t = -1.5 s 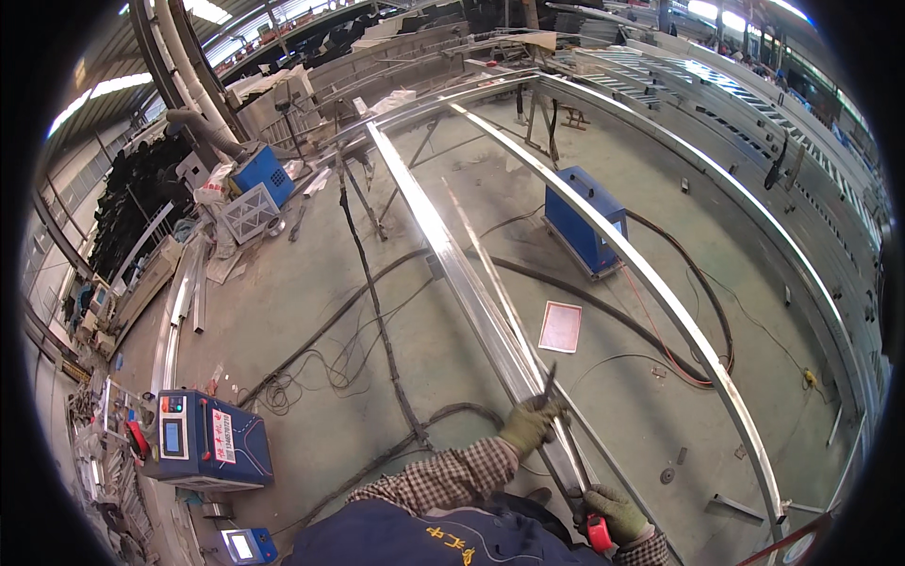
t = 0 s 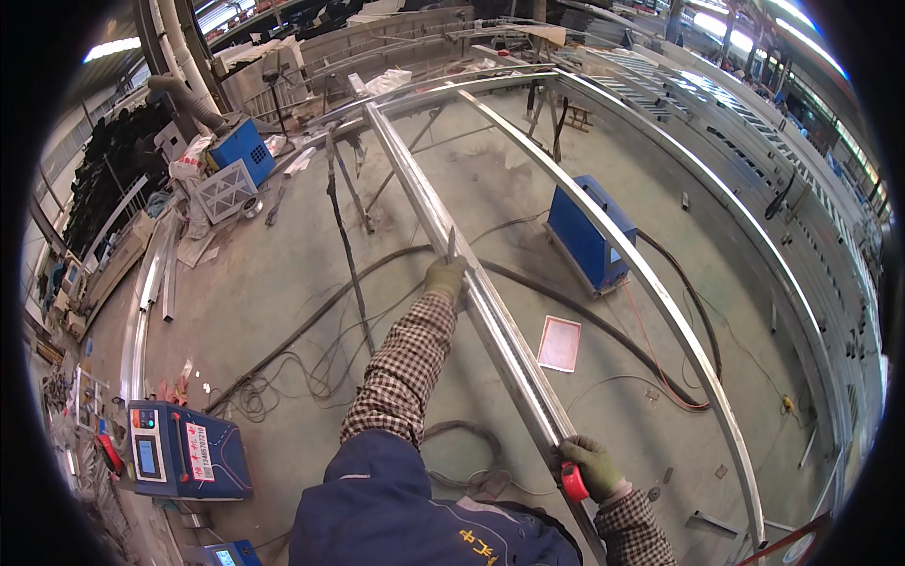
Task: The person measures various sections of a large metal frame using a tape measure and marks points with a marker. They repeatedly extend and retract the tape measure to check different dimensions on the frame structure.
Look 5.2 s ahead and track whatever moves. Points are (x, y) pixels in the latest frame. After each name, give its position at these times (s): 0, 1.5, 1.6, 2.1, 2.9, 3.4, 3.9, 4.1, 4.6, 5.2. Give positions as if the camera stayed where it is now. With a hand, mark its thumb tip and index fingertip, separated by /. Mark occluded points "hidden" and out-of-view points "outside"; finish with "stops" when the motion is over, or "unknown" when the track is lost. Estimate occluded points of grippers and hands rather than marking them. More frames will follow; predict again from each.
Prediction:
red tape measure: (573, 483) (567, 480) (579, 509) outside outside hidden hidden hidden hidden hidden
black marker pen: (451, 245) (455, 329) (461, 337) (603, 520) outside outside outside outside outside outside
left hand: (464, 257)/(464, 263) (472, 337)/(477, 340) (478, 343)/(483, 344) (601, 529)/(609, 522) outside outside outside outside outside outside
right hand: (564, 445)/(555, 451) (559, 442)/(549, 451) (572, 471)/(562, 479) outside outside unknown

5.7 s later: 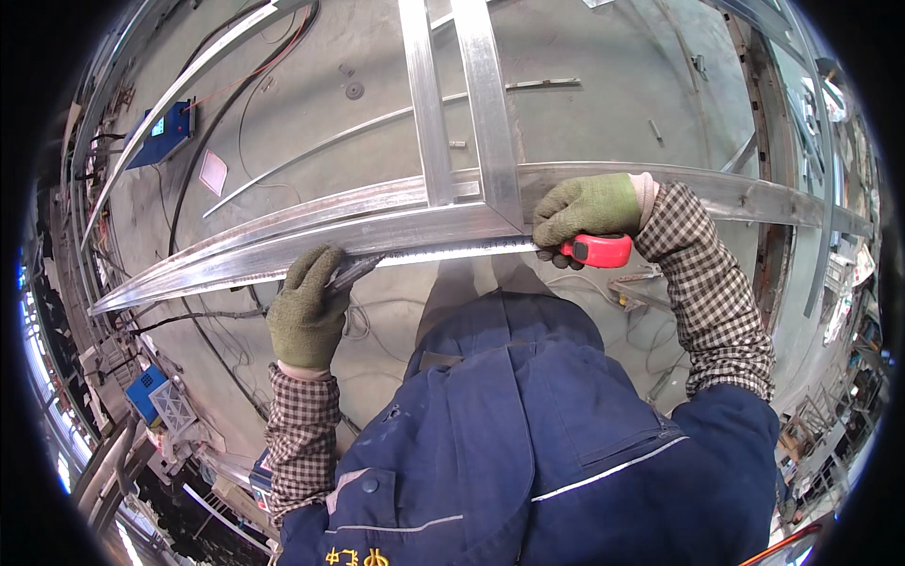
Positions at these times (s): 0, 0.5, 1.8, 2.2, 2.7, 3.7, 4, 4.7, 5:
red tape measure: (600, 250) (599, 251) (604, 244) (622, 291) (546, 399) (545, 466) (535, 489) (634, 513) (685, 512)
black marker pen: (355, 272) (351, 274) (232, 285) (201, 288) hidden hidden (421, 420) (672, 479) (712, 475)
left hand: (341, 283)/(338, 248) (338, 286)/(336, 250) (260, 279)/(256, 263) (185, 287)/(192, 273) (194, 284)/(186, 271) (152, 333)/(140, 305) (467, 417)/(485, 372) (667, 489)/(666, 478) (710, 482)/(702, 477)
right hand: (539, 242)/(545, 255) (537, 241)/(540, 255) (541, 235)/(546, 246) (553, 268)/(553, 271) (492, 384)/(497, 362) (516, 459)/(507, 438) (532, 479)/(523, 464) (650, 502)/(648, 490) (697, 498)/(695, 488)

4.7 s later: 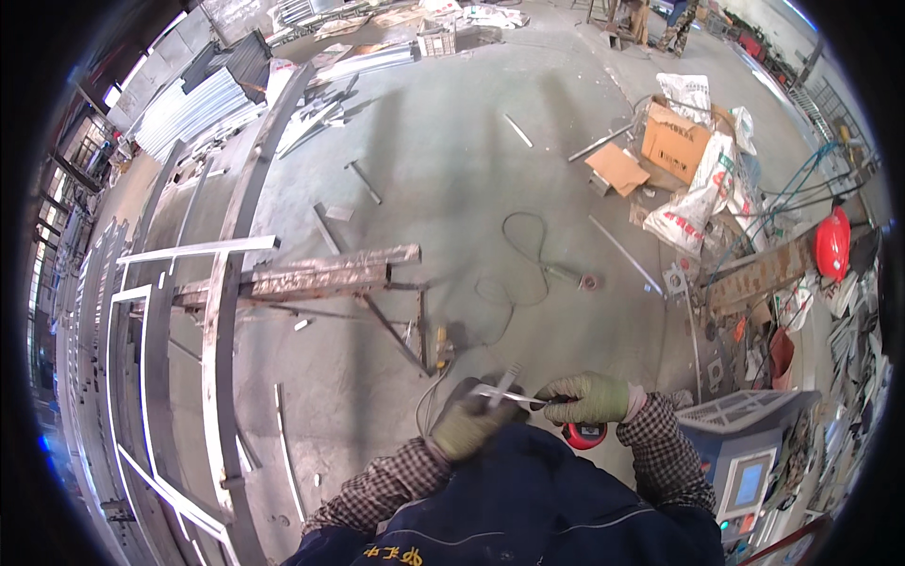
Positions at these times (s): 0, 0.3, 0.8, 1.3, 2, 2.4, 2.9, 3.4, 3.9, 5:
red tape measure: (584, 432) (637, 277) (592, 80) (486, 20) (403, 24) (325, 36) (271, 64) (215, 105) (160, 159) (114, 279)
black marker pen: (502, 386) (547, 256) (466, 117) (374, 84) (308, 58) (277, 75) (226, 101) (186, 135) (159, 167) (112, 293)
left hand: (508, 401)/(512, 390) (550, 264)/(558, 273) (474, 117)/(481, 120) (382, 77)/(387, 84) (313, 53)/(317, 56) (280, 69)/(282, 73) (229, 94)/(229, 98) (185, 130)/(189, 133) (157, 163)/(160, 165) (110, 289)/(114, 287)
right hand: (550, 416)/(541, 410) (598, 268)/(593, 269) (563, 86)/(567, 93) (468, 28)/(475, 35) (390, 30)/(398, 34) (315, 42)/(317, 48) (263, 70)/(266, 73) (207, 112)/(211, 114) (153, 166)/(155, 169) (110, 292)/(113, 294)

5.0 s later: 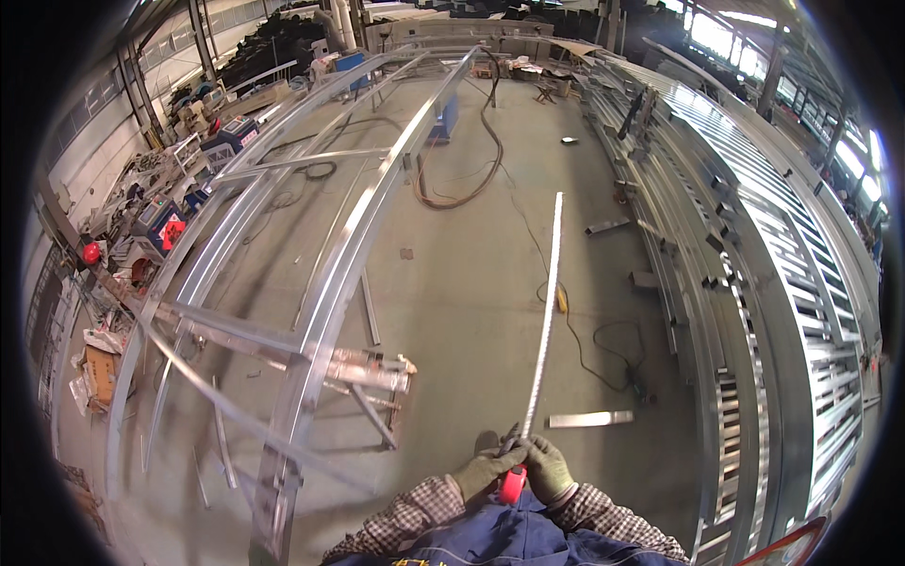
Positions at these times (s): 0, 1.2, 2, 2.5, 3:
red tape measure: (512, 484) (474, 168) (452, 107) (446, 103) (450, 93)
black marker pen: (509, 440) (471, 161) (438, 121) (438, 108) (443, 93)
left hand: (524, 452)/(526, 464) (480, 162)/(478, 171) (449, 121)/(450, 126) (446, 107)/(447, 111) (449, 93)/(451, 96)
right hand: (524, 440)/(511, 438) (492, 142)/(487, 150) (483, 70)/(481, 72) (465, 66)/(464, 70) (462, 65)/(460, 69)

